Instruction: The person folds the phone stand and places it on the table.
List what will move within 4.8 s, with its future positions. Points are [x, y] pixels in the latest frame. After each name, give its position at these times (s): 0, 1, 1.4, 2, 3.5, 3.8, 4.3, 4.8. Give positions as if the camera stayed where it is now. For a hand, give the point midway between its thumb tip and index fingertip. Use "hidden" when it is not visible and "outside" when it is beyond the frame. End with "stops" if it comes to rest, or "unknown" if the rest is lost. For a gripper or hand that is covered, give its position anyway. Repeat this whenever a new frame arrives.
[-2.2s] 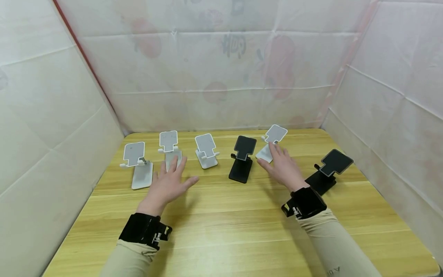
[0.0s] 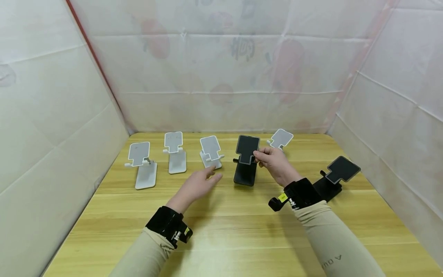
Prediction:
black folding phone stand: [246, 160] [234, 162] [233, 162] [233, 163] [234, 166] [234, 167] stops
left hand: [216, 170] [223, 180] [221, 180] [221, 182] [223, 184] [223, 185] stops
right hand: [253, 155] [243, 159] [240, 159] [243, 160] [243, 162] [244, 162] [245, 162] [247, 160]

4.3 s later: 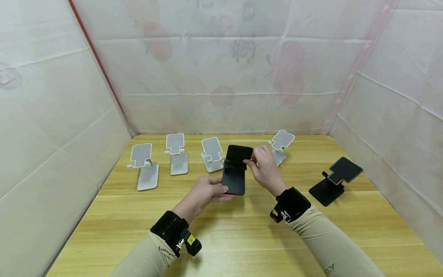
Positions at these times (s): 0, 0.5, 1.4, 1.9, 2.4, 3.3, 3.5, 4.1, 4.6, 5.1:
left hand: [226, 186] [228, 186] [223, 185] [223, 185] [223, 185] [222, 179] [221, 178] [216, 166] [217, 166] [218, 169]
right hand: [247, 163] [248, 161] [244, 154] [243, 154] [241, 157] [237, 164] [237, 166] [237, 169] [239, 171] [237, 174]

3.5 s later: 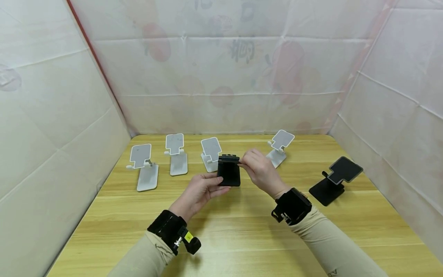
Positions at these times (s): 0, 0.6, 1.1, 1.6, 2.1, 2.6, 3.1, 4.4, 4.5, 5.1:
black folding phone stand: [229, 169] [228, 168] [228, 167] [228, 166] [229, 168] [229, 168] [230, 169] [232, 176] [232, 177] [238, 178]
left hand: [221, 178] [216, 166] [217, 167] [218, 169] [220, 172] [220, 174] [221, 176] [224, 184] [224, 185] [220, 188]
right hand: [237, 166] [237, 169] [238, 171] [236, 174] [237, 169] [236, 171] [236, 175] [238, 183] [238, 184] [244, 183]

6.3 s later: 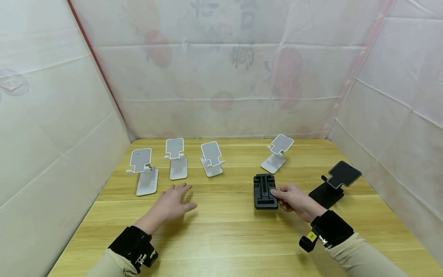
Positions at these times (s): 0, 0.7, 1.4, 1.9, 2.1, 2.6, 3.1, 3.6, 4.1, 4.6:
black folding phone stand: [265, 192] [273, 201] [275, 206] [278, 210] [280, 213] [282, 216] stops
white folding phone stand: [144, 171] [144, 171] [144, 171] [144, 171] [144, 171] [145, 171] [145, 171] [146, 173] [146, 168] [147, 157]
left hand: [189, 196] [174, 186] [144, 175] [131, 172] [132, 168] [130, 162] [131, 162] [131, 162] [131, 159] [131, 148]
right hand: [273, 197] [281, 207] [283, 211] [286, 215] [288, 219] [291, 223] stops

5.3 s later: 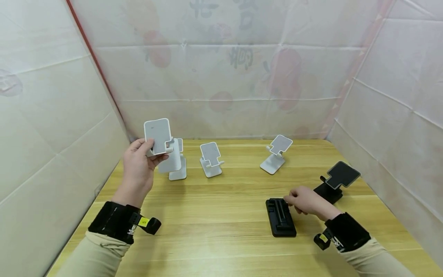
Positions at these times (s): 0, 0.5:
white folding phone stand: [162, 144] [186, 150]
left hand: [149, 139] [175, 144]
right hand: [286, 205] [269, 188]

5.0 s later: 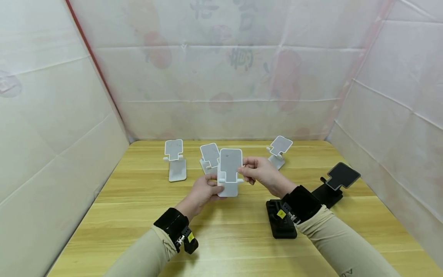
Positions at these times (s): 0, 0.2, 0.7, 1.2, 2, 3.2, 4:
right hand: [235, 172] [236, 173] [238, 175] [240, 175] [238, 173] [242, 173] [245, 173]

